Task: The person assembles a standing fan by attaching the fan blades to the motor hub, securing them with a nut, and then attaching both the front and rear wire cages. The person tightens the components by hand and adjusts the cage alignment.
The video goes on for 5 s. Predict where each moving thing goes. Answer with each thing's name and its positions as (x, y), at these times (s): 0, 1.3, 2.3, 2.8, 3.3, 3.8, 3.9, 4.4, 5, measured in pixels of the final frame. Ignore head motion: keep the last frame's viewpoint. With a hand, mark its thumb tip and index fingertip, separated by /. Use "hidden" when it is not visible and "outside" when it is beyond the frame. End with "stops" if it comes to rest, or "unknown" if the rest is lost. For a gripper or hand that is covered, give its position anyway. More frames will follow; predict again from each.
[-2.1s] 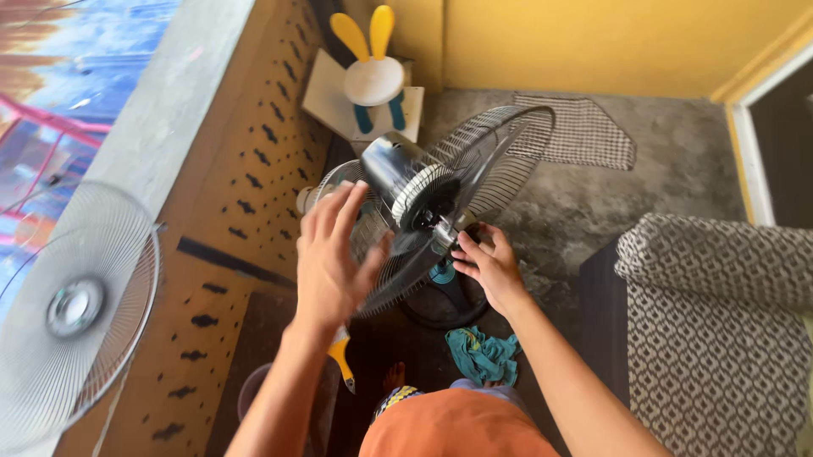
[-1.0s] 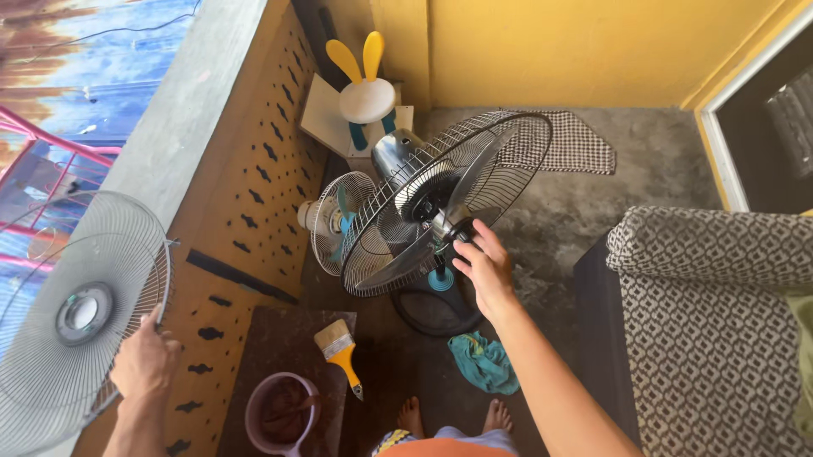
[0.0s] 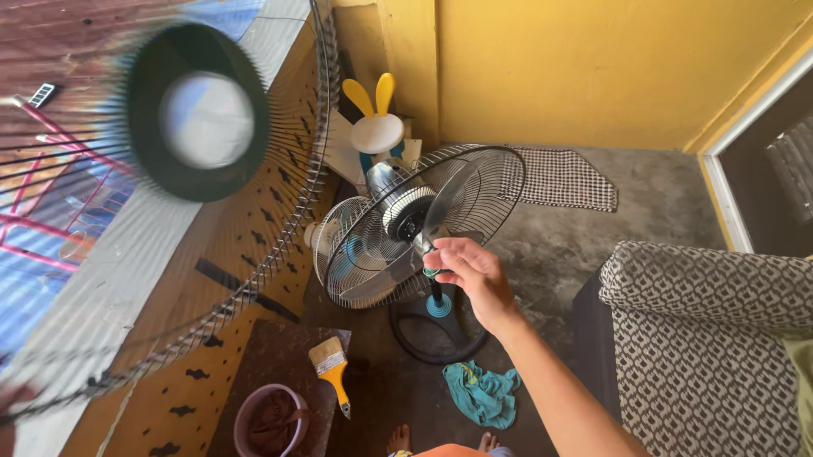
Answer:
front wire fan cage with teal center cap: (184, 140) (404, 226) (465, 277) (464, 275) (455, 266) (444, 255) (444, 254) (454, 234) (472, 236)
left hand: (116, 330)/(127, 279) (241, 328)/(244, 298) (437, 254)/(449, 234) (309, 280)/(329, 274) (310, 320)/(345, 311) (309, 292)/(325, 287) (309, 289)/(321, 286) (308, 275)/(319, 271) (340, 298)/(343, 300)
right hand: (449, 253)/(437, 247) (575, 241)/(556, 247) (539, 196)/(540, 228) (562, 178)/(565, 201) (567, 175)/(562, 190) (570, 188)/(549, 188) (571, 183)/(545, 184) (552, 164)/(535, 165) (549, 155)/(533, 156)

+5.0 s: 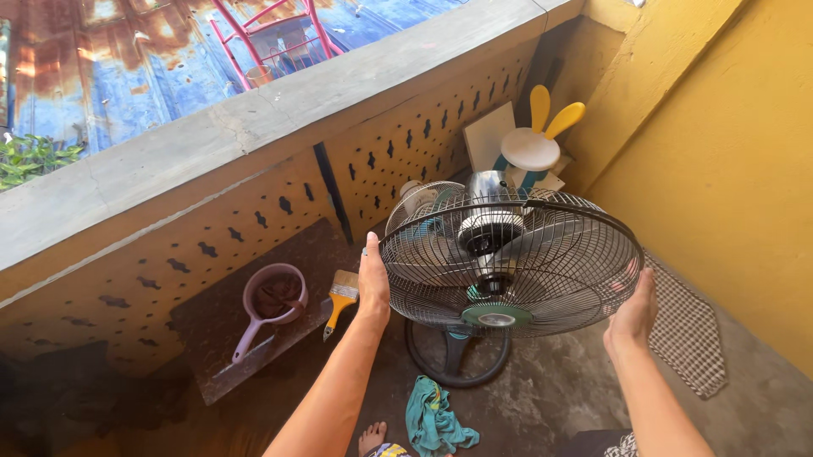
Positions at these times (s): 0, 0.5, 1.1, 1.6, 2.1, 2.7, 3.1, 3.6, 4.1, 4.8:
front wire fan cage with teal center cap: (503, 274) (503, 270) (497, 271) (494, 266) (496, 270) (490, 269) stops
left hand: (370, 236)/(375, 242) (366, 233)/(371, 239) (369, 226)/(370, 231) (372, 240)/(376, 233) (373, 239)/(375, 236) (367, 237)/(368, 234) (414, 280)/(372, 225) (413, 274)/(373, 222) (411, 275)/(374, 223) (410, 277)/(379, 227)
right hand: (652, 273)/(638, 263) (649, 262)/(637, 256) (637, 278)/(627, 274) (636, 280)/(630, 275) (633, 284)/(628, 282) (626, 296)/(627, 289) (624, 299)/(624, 297) (626, 292)/(623, 294) (626, 297)/(638, 289) (590, 302)/(632, 278)

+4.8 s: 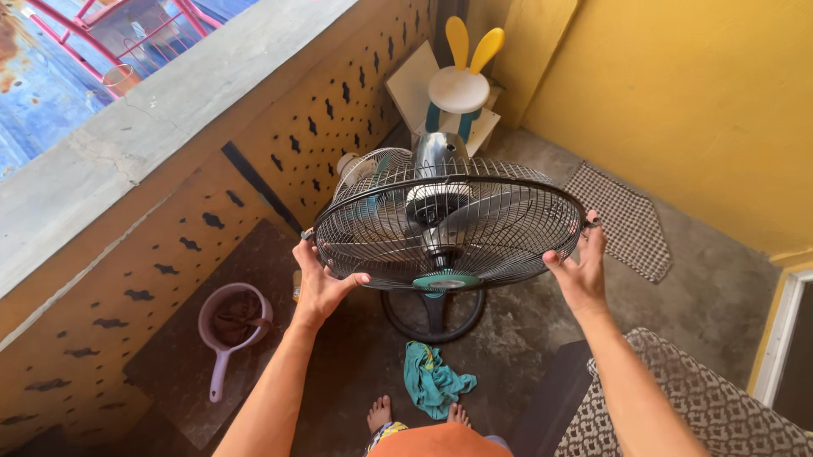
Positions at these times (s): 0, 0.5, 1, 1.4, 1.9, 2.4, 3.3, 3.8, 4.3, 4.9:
left hand: (368, 275)/(319, 229) (371, 271)/(320, 221) (373, 271)/(326, 218) (373, 270)/(325, 216) (354, 263)/(321, 223) (305, 228)/(322, 228) (301, 214)/(314, 225) (305, 213)/(316, 224) (304, 216)/(310, 227) (331, 243)/(315, 217)
right hand: (551, 252)/(585, 213) (551, 255)/(597, 218) (553, 251)/(597, 215) (554, 249)/(589, 217) (560, 244)/(594, 206) (516, 236)/(550, 177) (495, 244)/(531, 170) (497, 244)/(534, 171) (498, 239)/(536, 169) (497, 253)/(534, 172)

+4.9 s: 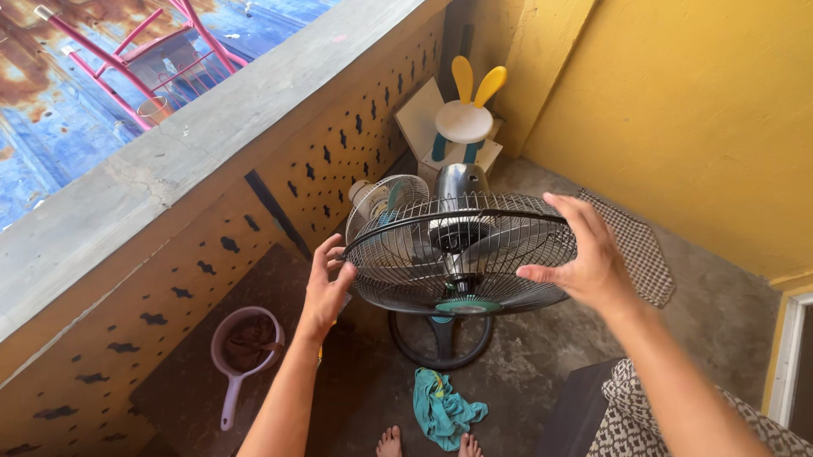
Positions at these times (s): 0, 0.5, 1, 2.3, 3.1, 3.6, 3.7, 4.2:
front wire fan cage with teal center cap: (464, 267) (470, 270) (479, 262) (488, 267) stops
left hand: (356, 268)/(338, 243) (391, 284)/(328, 236) (394, 274)/(333, 228) (339, 239)/(341, 254) (340, 239)/(342, 252) (335, 241)/(343, 249) stops
right hand: (522, 274)/(554, 197) (549, 301)/(525, 299) (551, 297)/(515, 291) (541, 295)/(518, 273) (541, 297)/(517, 275) (539, 294)/(511, 275) (538, 295)/(512, 274) (534, 300)/(509, 282)

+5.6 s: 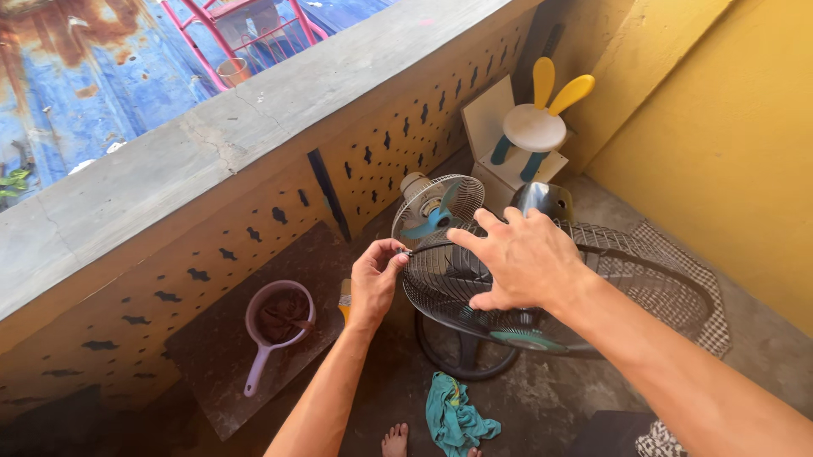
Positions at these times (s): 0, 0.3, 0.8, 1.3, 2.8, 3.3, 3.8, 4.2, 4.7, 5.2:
left hand: (406, 255)/(404, 249) (402, 246)/(401, 253) (412, 234)/(400, 258) (406, 233)/(407, 257) (413, 264)/(407, 254) (406, 265)/(408, 252) (414, 271)/(412, 255) (414, 268)/(399, 264) (412, 278)/(390, 278) (402, 250)/(400, 279)

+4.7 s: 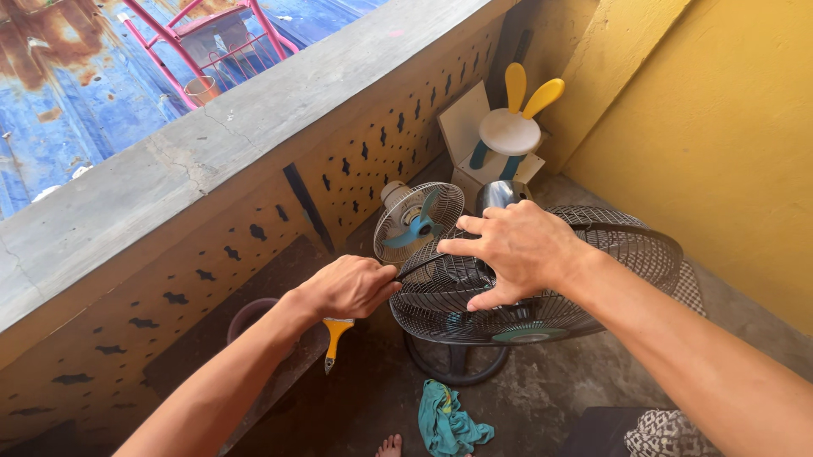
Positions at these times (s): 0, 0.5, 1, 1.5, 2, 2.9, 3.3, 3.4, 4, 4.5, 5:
front wire fan cage with teal center cap: (531, 291) (534, 293) (534, 299) (535, 296) (533, 299) (532, 288) (534, 290) (533, 289) (532, 289) (528, 296) (514, 300)
left hand: (395, 287)/(372, 287) (384, 259)/(383, 288) (383, 255)/(388, 282) (385, 256)/(382, 284) (376, 265)/(387, 272) (377, 275)/(403, 268) (376, 274)/(394, 282) (377, 276)/(395, 285) (380, 274)/(388, 288) (374, 276)/(383, 277) (364, 266)/(385, 279)
right hand: (474, 311)/(440, 244) (463, 309)/(435, 238) (459, 311)/(433, 237) (460, 310)/(431, 239) (456, 309)/(433, 238) (467, 310)/(435, 247) (467, 308)/(436, 241) (468, 309)/(437, 242) (465, 307)/(435, 242) (460, 301)/(451, 236) (673, 310)/(669, 289)

